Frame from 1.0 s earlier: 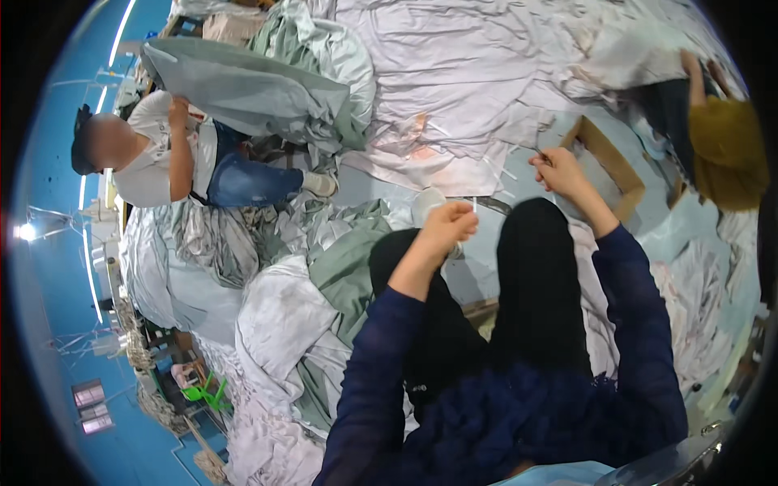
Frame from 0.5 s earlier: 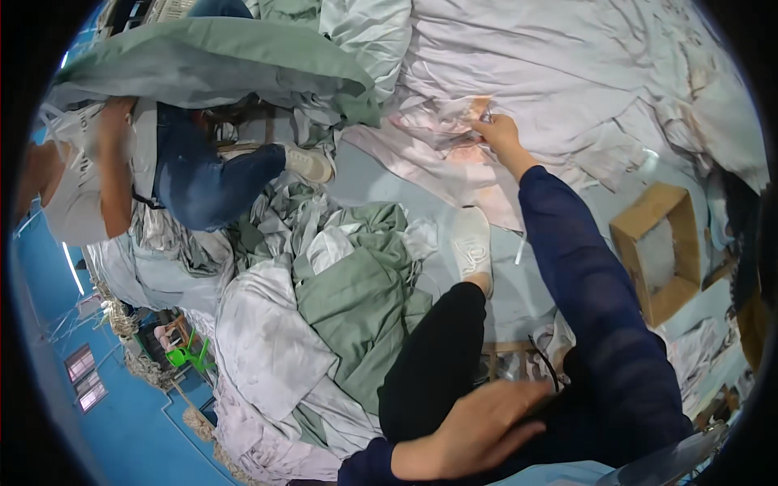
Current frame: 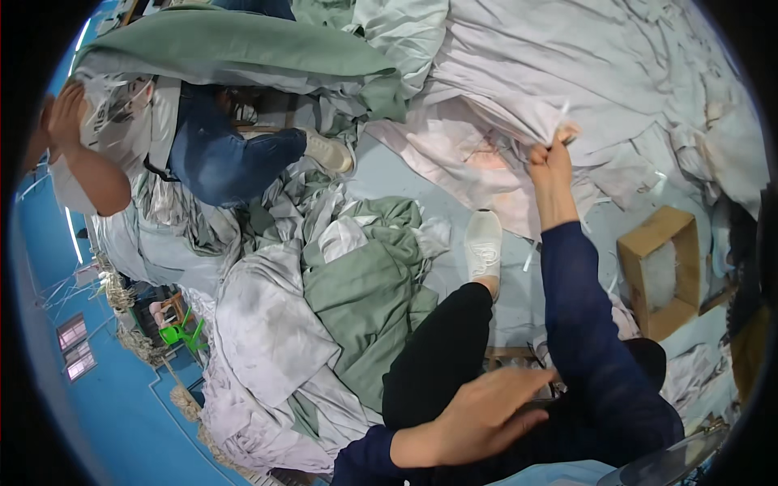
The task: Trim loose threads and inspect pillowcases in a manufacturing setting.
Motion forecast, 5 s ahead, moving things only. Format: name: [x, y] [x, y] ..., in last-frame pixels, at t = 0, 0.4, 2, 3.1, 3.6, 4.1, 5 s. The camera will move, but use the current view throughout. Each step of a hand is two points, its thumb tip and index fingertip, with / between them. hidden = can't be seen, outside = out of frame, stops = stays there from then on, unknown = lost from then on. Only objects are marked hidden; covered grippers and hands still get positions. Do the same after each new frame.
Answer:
pale pink floral pillowcase: [492, 143] [574, 342] [552, 450] outside hidden hidden [418, 485]
black thread snips: [640, 334] [627, 345] [605, 436] outside hidden hidden hidden
left hand: [540, 416]/[554, 369] [550, 352]/[546, 326] [532, 362]/[534, 362] [579, 343]/[596, 326] outside unknown
right hand: [555, 126]/[550, 130] [619, 334]/[613, 329] [574, 441]/[570, 424] outside outside outside outside/[520, 466]

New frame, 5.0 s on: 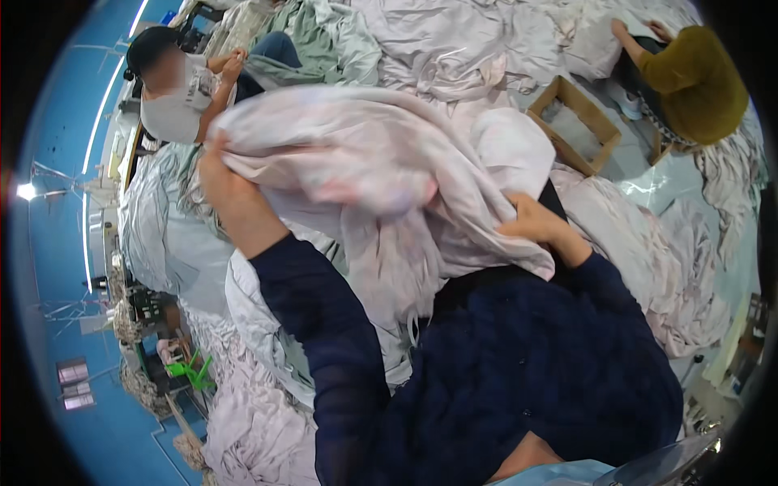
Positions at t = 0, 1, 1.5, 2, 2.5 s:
pale pink floral pillowcase: [383, 176] [454, 163] [456, 169] [462, 166] [455, 169]
black thread snips: hidden [536, 174] [554, 166] [556, 187] [549, 186]
left hand: [216, 134]/[227, 124] [445, 188]/[443, 158] [363, 206]/[369, 184] [471, 206]/[466, 169] [524, 184]/[530, 176]
right hand: [501, 225]/[488, 202] [530, 183]/[531, 155] [550, 169]/[548, 156] [549, 185]/[547, 175] [544, 192]/[546, 178]

